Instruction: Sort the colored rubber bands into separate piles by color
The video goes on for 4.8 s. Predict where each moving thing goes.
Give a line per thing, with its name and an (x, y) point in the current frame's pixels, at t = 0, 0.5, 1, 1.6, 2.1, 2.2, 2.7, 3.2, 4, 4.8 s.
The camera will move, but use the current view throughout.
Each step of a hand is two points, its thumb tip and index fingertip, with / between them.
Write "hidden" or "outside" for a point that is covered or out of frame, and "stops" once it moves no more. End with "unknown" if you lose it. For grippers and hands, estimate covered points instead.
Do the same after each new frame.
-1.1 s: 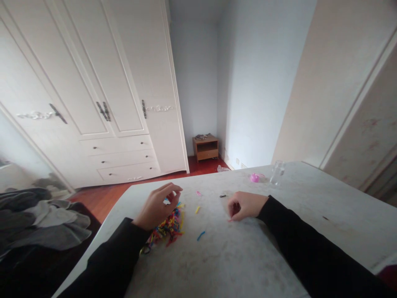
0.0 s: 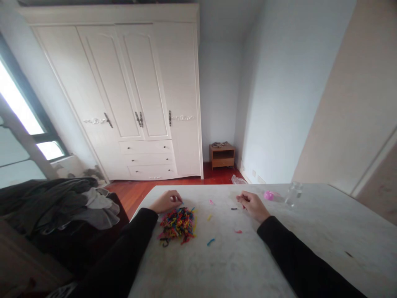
blue rubber band: (182, 203) (198, 198) (214, 235) (214, 241) stops
left hand: (180, 204)/(181, 203) (196, 202)/(193, 202) (212, 235)/(212, 235) (198, 213)/(203, 215) (194, 213)/(194, 213) (193, 213)/(193, 213) (191, 206)/(191, 207) (203, 210)/(201, 206) (193, 208)/(195, 209) (189, 209)/(193, 207)
right hand: (235, 196)/(241, 204) (241, 190)/(243, 203) (237, 189)/(239, 201) (236, 190)/(238, 202) (234, 191)/(237, 203) (234, 191)/(237, 204) (232, 193)/(236, 204) (229, 195)/(233, 207) (227, 199)/(232, 210) (226, 200)/(232, 212)

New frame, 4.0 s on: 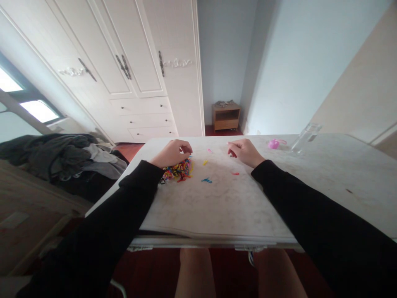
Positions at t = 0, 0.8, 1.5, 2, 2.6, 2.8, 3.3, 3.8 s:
left hand: (189, 154)/(191, 155) (184, 154)/(188, 154) (186, 157)/(189, 155) (186, 156)/(189, 153) (197, 153)/(193, 149) (202, 154)/(197, 151) (202, 152)/(196, 149) (200, 154)/(197, 153)
right hand: (225, 143)/(230, 156) (224, 144)/(230, 157) (224, 145)/(229, 157) (224, 146)/(229, 158) (222, 148)/(224, 156) (212, 159)/(210, 161) (210, 163)/(204, 161) (232, 143)/(235, 153)

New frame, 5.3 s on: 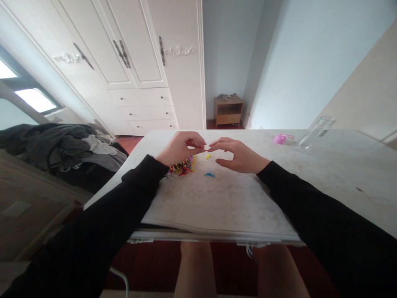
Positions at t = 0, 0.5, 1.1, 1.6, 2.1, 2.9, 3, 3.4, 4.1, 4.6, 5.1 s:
red rubber band: (207, 151) (222, 155) (240, 168) stops
orange-red rubber band: hidden hidden hidden hidden hidden hidden hidden hidden (202, 156) (205, 155) (225, 152)
left hand: (206, 151)/(203, 148) (201, 143)/(198, 144) (196, 143)/(196, 144) (189, 150)/(194, 151) (186, 156)/(193, 154) (186, 153)/(194, 151) (186, 152)/(194, 150) (193, 150)/(195, 147) (204, 152)/(201, 146) (207, 154)/(203, 149) (208, 155)/(202, 150)
right hand: (217, 160)/(208, 154) (220, 152)/(227, 161) (228, 161)/(247, 166) (226, 154)/(243, 157) (226, 155)/(242, 160) (225, 156)/(241, 161) (225, 156)/(241, 161) (225, 155)/(240, 161) (213, 172)/(203, 162) (212, 176)/(202, 164) (228, 157)/(229, 159)

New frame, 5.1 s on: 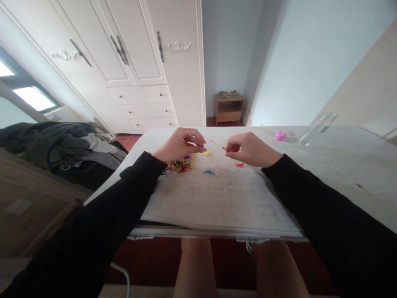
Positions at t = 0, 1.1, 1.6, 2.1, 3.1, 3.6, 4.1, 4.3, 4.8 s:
orange-red rubber band: (224, 149) (238, 163) hidden hidden hidden hidden hidden hidden hidden
left hand: (207, 152)/(201, 147) (207, 153)/(204, 149) (207, 152)/(204, 149) (203, 143)/(202, 142) (191, 152)/(200, 152) (186, 155)/(197, 154) (187, 152)/(195, 150) (185, 152)/(194, 149) (186, 150)/(192, 148)
right hand: (227, 154)/(229, 156) (228, 155)/(226, 155) (212, 165)/(203, 157) (212, 161)/(206, 157) (210, 161)/(202, 151) (210, 160)/(204, 149) (210, 160)/(206, 154) stops

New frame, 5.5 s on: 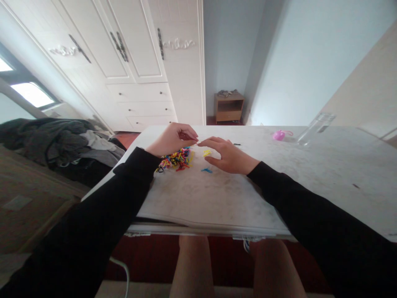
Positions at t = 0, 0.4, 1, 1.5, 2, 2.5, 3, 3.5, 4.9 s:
pink rubber band: (197, 142) (197, 144) (198, 145) (211, 140) stops
left hand: (198, 143)/(196, 140) (199, 146)/(198, 140) (201, 144)/(198, 141) (185, 125)/(187, 126) (187, 131)/(188, 130) (187, 133)/(188, 132) (183, 135)/(187, 134) (177, 144)/(181, 140) (180, 138)/(180, 135)
right hand: (205, 158)/(197, 149) (205, 159)/(196, 150) (203, 160)/(192, 149) (216, 149)/(211, 140) (216, 149)/(213, 142) (214, 149)/(210, 144) (215, 148)/(212, 143) (216, 144)/(215, 144) (216, 146)/(216, 149)

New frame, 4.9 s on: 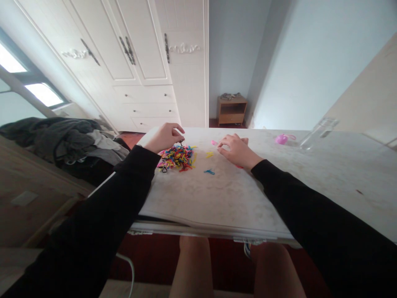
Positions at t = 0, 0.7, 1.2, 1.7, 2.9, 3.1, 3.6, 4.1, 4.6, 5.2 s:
black rubber band: (181, 142) (182, 143) (199, 144) (201, 143) (201, 143) (201, 139) (236, 140) (237, 146) hidden hidden
left hand: (183, 140)/(184, 136) (184, 141)/(185, 138) (200, 142)/(199, 139) (204, 142)/(201, 139) (203, 148)/(204, 136) (201, 147)/(202, 134) (200, 145)/(197, 136) (199, 145)/(197, 137) (192, 144)/(191, 139) (192, 143)/(191, 138)
right hand: (218, 148)/(218, 151) (218, 149)/(219, 153) (209, 149)/(206, 145) (205, 156)/(198, 149) (208, 154)/(200, 147) (211, 148)/(204, 144) (240, 143)/(239, 142) (237, 149)/(236, 146) (236, 146)/(234, 145) (226, 146)/(225, 149)

